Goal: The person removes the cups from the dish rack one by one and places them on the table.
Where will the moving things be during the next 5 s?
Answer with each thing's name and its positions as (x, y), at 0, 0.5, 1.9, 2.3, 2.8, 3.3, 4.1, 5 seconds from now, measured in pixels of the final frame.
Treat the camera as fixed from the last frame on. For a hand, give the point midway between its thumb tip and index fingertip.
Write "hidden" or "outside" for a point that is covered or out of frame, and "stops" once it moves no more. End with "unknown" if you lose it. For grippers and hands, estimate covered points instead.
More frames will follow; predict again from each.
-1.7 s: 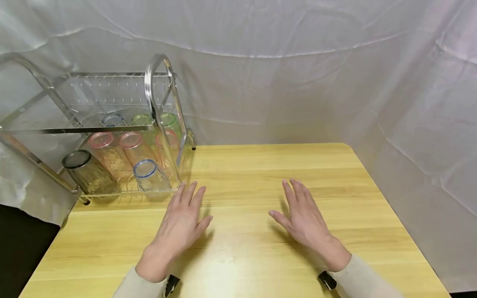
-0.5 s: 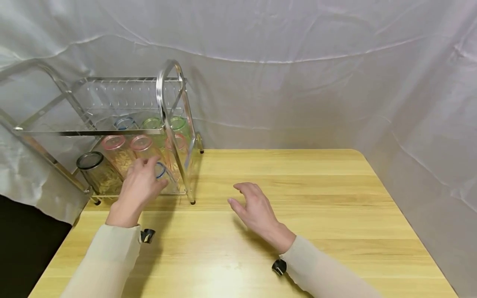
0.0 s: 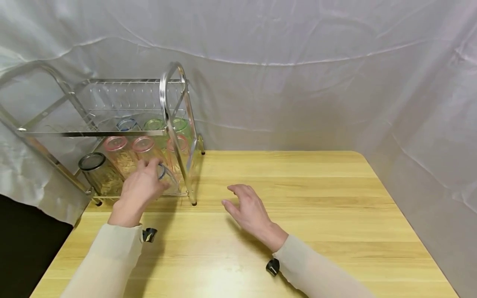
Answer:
short blue glass cup: (165, 179) (162, 183) (245, 194) (251, 193) (256, 195) (258, 192) (286, 183) (336, 170)
left hand: (167, 172) (161, 180) (240, 191) (247, 192) (252, 195) (250, 193) (179, 196) (171, 184)
right hand: (227, 194) (222, 192) (258, 182) (262, 183) (264, 187) (267, 182) (292, 172) (339, 157)

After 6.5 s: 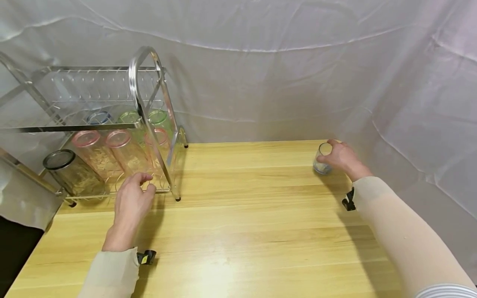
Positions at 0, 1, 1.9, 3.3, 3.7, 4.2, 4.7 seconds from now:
tall peach-pink translucent cup: (160, 147) (160, 147) (160, 147) (152, 152) (145, 161) (134, 174) (139, 197)
left hand: (153, 181) (153, 181) (153, 143) (158, 146) (144, 153) (127, 166) (136, 187)
right hand: (325, 148) (325, 148) (324, 147) (324, 146) (325, 142) (319, 139) (312, 142)

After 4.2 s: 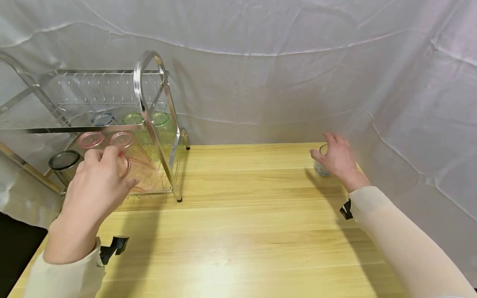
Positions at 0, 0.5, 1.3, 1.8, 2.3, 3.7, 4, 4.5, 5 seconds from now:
tall peach-pink translucent cup: (137, 175) (142, 197) (208, 193) (232, 190) (241, 192) (257, 189) (259, 188) (268, 180) (287, 160)
left hand: (130, 167) (139, 187) (202, 189) (219, 188) (226, 192) (180, 189) (157, 189) (167, 179) (173, 181)
right hand: (319, 141) (312, 144) (289, 162) (268, 174) (258, 183) (268, 182) (270, 180) (275, 172) (289, 150)

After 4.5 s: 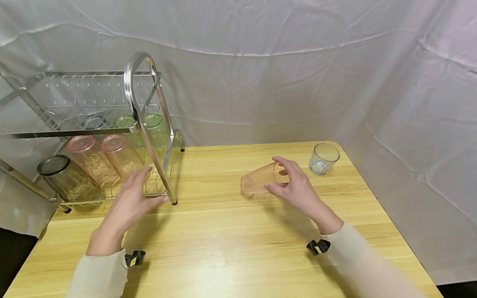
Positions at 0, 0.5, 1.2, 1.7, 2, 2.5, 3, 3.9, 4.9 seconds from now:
tall peach-pink translucent cup: (263, 180) (282, 160) (293, 156) stops
left hand: (161, 181) (167, 183) (167, 183) (167, 182) (167, 182) (168, 182) (168, 182) (154, 173) (162, 127)
right hand: (270, 172) (284, 150) (290, 144) (290, 145) (293, 142) stops

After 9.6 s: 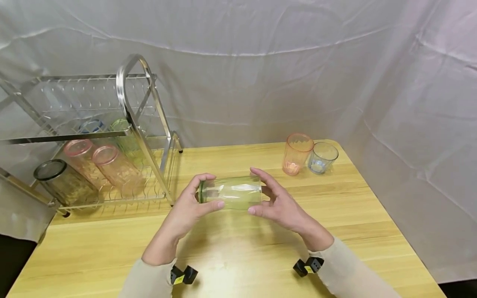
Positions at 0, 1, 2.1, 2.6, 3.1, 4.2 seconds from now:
tall green translucent cup: (231, 193) (236, 193) (253, 176) (260, 158) (262, 157) (266, 156)
left hand: (221, 190) (227, 190) (143, 190) (157, 191) (166, 186) (163, 182)
right hand: (250, 189) (255, 189) (267, 172) (265, 151) (260, 147) (261, 145)

